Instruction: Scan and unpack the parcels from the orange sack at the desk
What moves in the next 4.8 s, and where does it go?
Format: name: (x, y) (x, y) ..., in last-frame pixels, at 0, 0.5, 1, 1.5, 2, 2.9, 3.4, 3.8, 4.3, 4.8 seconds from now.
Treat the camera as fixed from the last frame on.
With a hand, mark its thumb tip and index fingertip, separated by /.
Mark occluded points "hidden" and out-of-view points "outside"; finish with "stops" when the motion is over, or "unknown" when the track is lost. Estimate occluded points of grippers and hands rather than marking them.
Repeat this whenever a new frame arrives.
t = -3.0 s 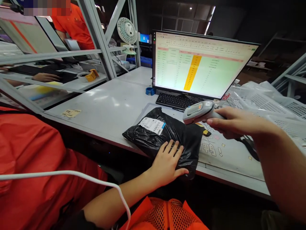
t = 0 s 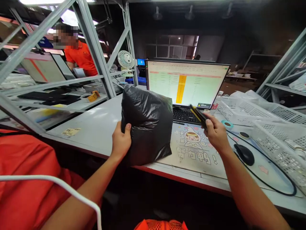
black plastic mailer bag: (146, 127) (137, 125) (166, 153) (163, 154) (163, 155) (165, 157) (164, 156) (164, 155) (164, 157) (164, 159)
black and yellow utility knife: (199, 116) (174, 151) (203, 148) stops
left hand: (130, 124)/(130, 123) (119, 131)/(119, 131) (146, 150)/(144, 157) (163, 156)/(158, 142) (164, 158)/(160, 151) (166, 157)/(162, 147) (166, 157)/(161, 152) (165, 156)/(161, 153) (165, 156)/(161, 160) (168, 157)/(163, 154)
right hand: (205, 121)/(200, 114) (183, 151)/(176, 145) (200, 142)/(200, 135) (166, 162)/(166, 139) (165, 156)/(165, 139) (169, 138)/(162, 135) (163, 148)/(162, 137) (157, 150)/(161, 138) (162, 139)/(161, 137) (160, 140)/(162, 133)

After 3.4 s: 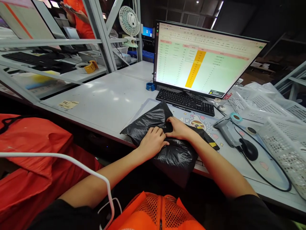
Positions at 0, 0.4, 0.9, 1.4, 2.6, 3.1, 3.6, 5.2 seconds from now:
black plastic mailer bag: (165, 141) (165, 140) (165, 143) (166, 145) (163, 156) (160, 153) (170, 177) (248, 173)
white and cream plastic pouch: hidden hidden hidden hidden (151, 151) (177, 135) (136, 170) hidden
left hand: (169, 143)/(164, 137) (168, 142)/(164, 138) (170, 142)/(164, 145) (173, 144)/(167, 140) (144, 201)/(129, 216) (169, 141)/(178, 130) (164, 171)/(170, 152) unknown
right hand: (166, 134)/(166, 123) (160, 134)/(165, 123) (166, 124)/(166, 123) (164, 125)/(167, 118) (174, 107)/(175, 104) (186, 133)/(185, 135) (181, 140)/(178, 143) outside

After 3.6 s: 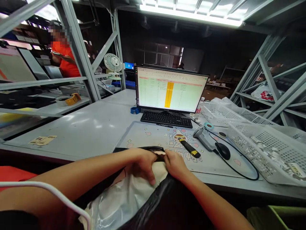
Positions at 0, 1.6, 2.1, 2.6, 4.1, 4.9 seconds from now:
black plastic mailer bag: (160, 195) (224, 171) hidden hidden hidden hidden
grey handheld barcode scanner: (205, 139) (205, 139) (205, 139) (205, 139) (184, 153) (195, 142)
white and cream plastic pouch: (124, 195) hidden (145, 151) (151, 146) hidden (99, 126)
right hand: (166, 154)/(165, 158) outside/(275, 226) unknown

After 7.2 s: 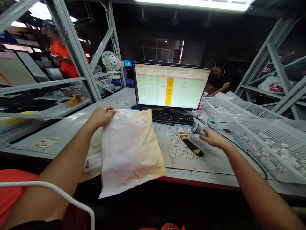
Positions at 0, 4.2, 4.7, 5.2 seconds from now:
grey handheld barcode scanner: (198, 130) hidden hidden (206, 138)
left hand: (116, 112)/(114, 114) outside outside unknown

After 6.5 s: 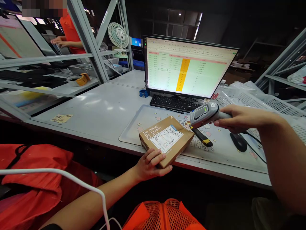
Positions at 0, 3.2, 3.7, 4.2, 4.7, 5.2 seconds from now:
grey handheld barcode scanner: (208, 114) (221, 130) stops
brown cardboard box: (166, 139) (152, 126) (153, 126) (154, 126) stops
left hand: (165, 163)/(170, 169) (146, 136)/(138, 120) unknown

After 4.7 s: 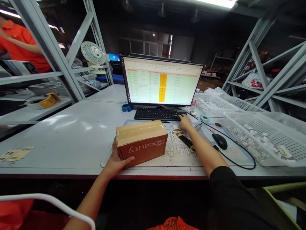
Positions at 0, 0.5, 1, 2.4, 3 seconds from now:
black and yellow utility knife: (185, 141) (185, 141) (183, 137) (185, 148) (176, 131)
brown cardboard box: (142, 142) (143, 143) (143, 142) (131, 138) (142, 139)
left hand: (134, 155)/(119, 135) (134, 155)/(118, 135) (134, 156)/(122, 136) (138, 163)/(105, 151) (135, 149)/(125, 133)
right hand: (180, 122)/(178, 117) (175, 120)/(174, 117) (185, 139)/(182, 136) (175, 131)/(176, 138) (168, 128)/(167, 126)

